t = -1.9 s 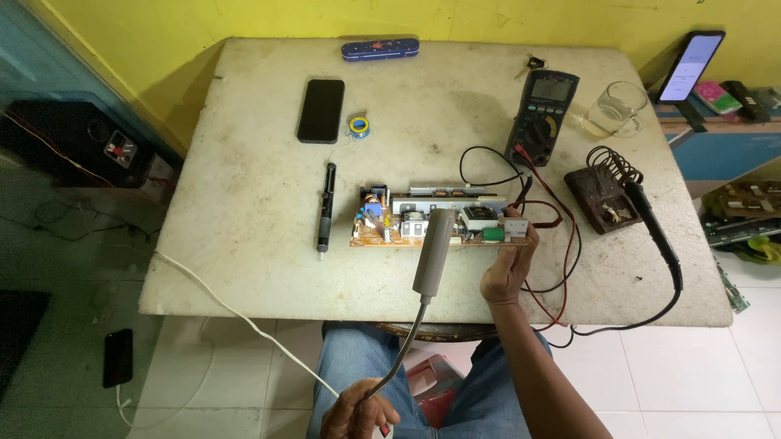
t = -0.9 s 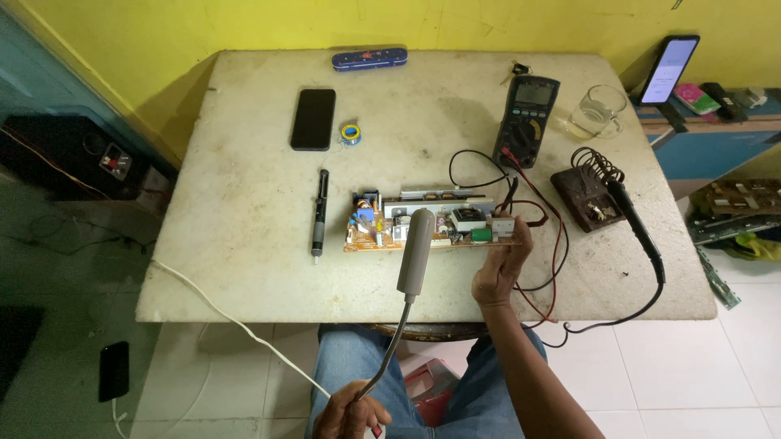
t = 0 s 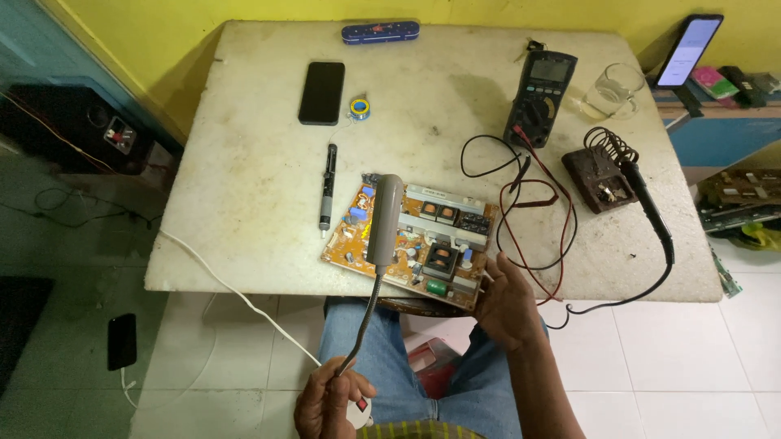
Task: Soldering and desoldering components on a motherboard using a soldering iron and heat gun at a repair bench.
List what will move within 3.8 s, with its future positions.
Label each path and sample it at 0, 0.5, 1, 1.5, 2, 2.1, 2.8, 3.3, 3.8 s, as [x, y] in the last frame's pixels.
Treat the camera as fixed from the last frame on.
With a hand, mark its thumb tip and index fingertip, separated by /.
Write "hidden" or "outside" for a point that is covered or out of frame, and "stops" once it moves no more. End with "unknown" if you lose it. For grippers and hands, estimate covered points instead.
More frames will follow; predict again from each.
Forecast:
power supply circuit board: [411, 240] [383, 256] [407, 236] [421, 197] [431, 196] [427, 195] [423, 193] stops
gooseneck LED lamp: [372, 301] [387, 306] [399, 315] [412, 318] [416, 316] [423, 318] [420, 322] [421, 320] [416, 316]
left hand: [341, 381]/[349, 360] [349, 382]/[361, 366] [352, 393]/[366, 373] [360, 397]/[374, 374] [366, 393]/[377, 370] [371, 394]/[382, 373] [368, 402]/[378, 377] [369, 401]/[379, 376] [369, 408]/[373, 369]
right hand: [501, 255]/[464, 250] [452, 253]/[407, 270] [462, 268]/[430, 259] [449, 220]/[424, 212] [432, 246]/[439, 227] [427, 244]/[437, 224] [419, 243]/[439, 218] [411, 247]/[434, 220] [422, 257]/[426, 247]

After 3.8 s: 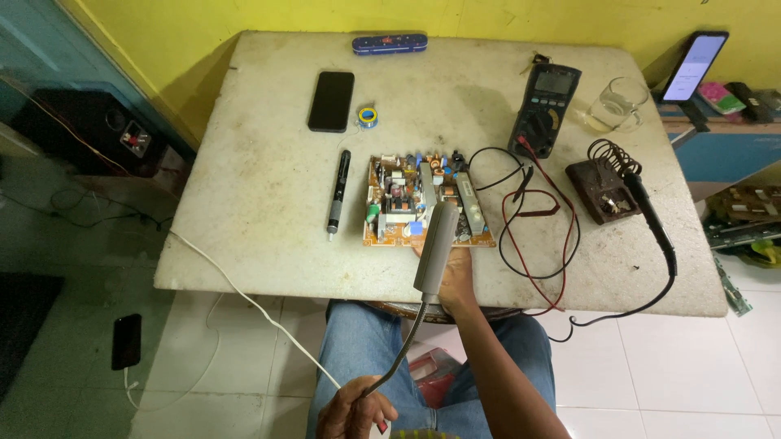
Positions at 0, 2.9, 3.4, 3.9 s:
right hand: [425, 266]/[429, 256] [458, 263]/[457, 245] [461, 231]/[473, 212] [463, 234]/[475, 213]

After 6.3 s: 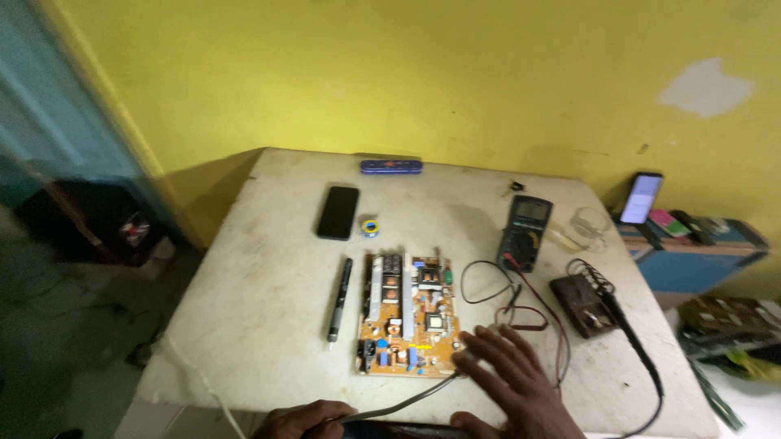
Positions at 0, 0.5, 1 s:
gooseneck LED lamp: [409, 401] [439, 393] [385, 225]
right hand: [452, 418]/[456, 356] [459, 403]/[453, 377] [457, 289]/[456, 269]

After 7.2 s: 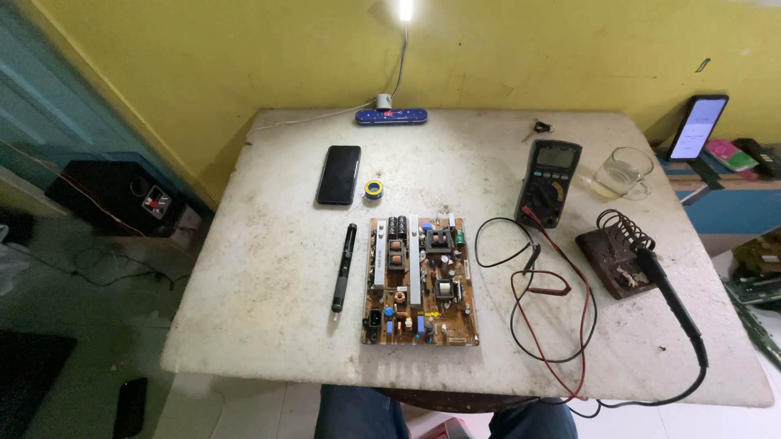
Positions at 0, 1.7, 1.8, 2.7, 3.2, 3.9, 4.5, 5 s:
soldering iron: [666, 287] [666, 287] [666, 287] [666, 287] [678, 289] [727, 437] outside outside

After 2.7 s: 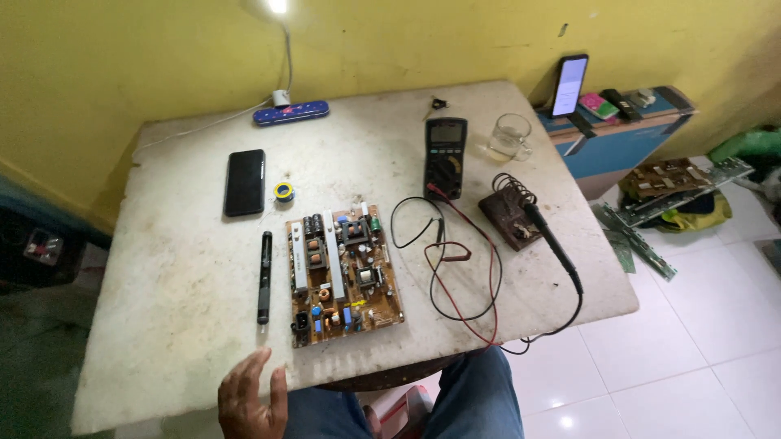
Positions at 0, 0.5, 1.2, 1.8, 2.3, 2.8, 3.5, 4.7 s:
power supply circuit board: [343, 274] [343, 274] [343, 274] [343, 275] [329, 284] [345, 297] [358, 299] [351, 289]
soldering iron: [549, 238] [555, 234] [597, 348] [562, 411] [557, 412] [568, 407] [532, 400] [523, 384]
left hand: [280, 369]/[267, 352] [323, 367]/[298, 336] [318, 355]/[298, 329] [350, 275]/[336, 257] [314, 276]/[309, 254] [315, 309]/[325, 293] [359, 355]/[368, 339] [379, 370]/[387, 381]
right hand: [497, 419]/[505, 396] [578, 270]/[572, 274] [663, 399]/[625, 366] [603, 420]/[587, 417] outside/[582, 417] [632, 438]/[593, 414] outside/[557, 418] [562, 421]/[548, 399]

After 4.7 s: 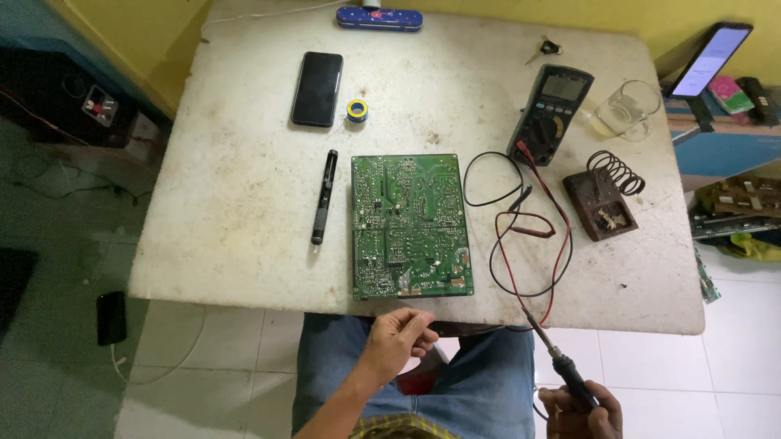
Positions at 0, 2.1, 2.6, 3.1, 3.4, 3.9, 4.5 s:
soldering iron: [565, 367] hidden hidden [536, 424] [522, 417] [535, 416] [512, 383]
blue and yellow solder wire spool: [358, 111] [422, 411] outside outside outside outside [396, 423]
left hand: [430, 316]/[435, 327] [456, 419]/[435, 407] unknown

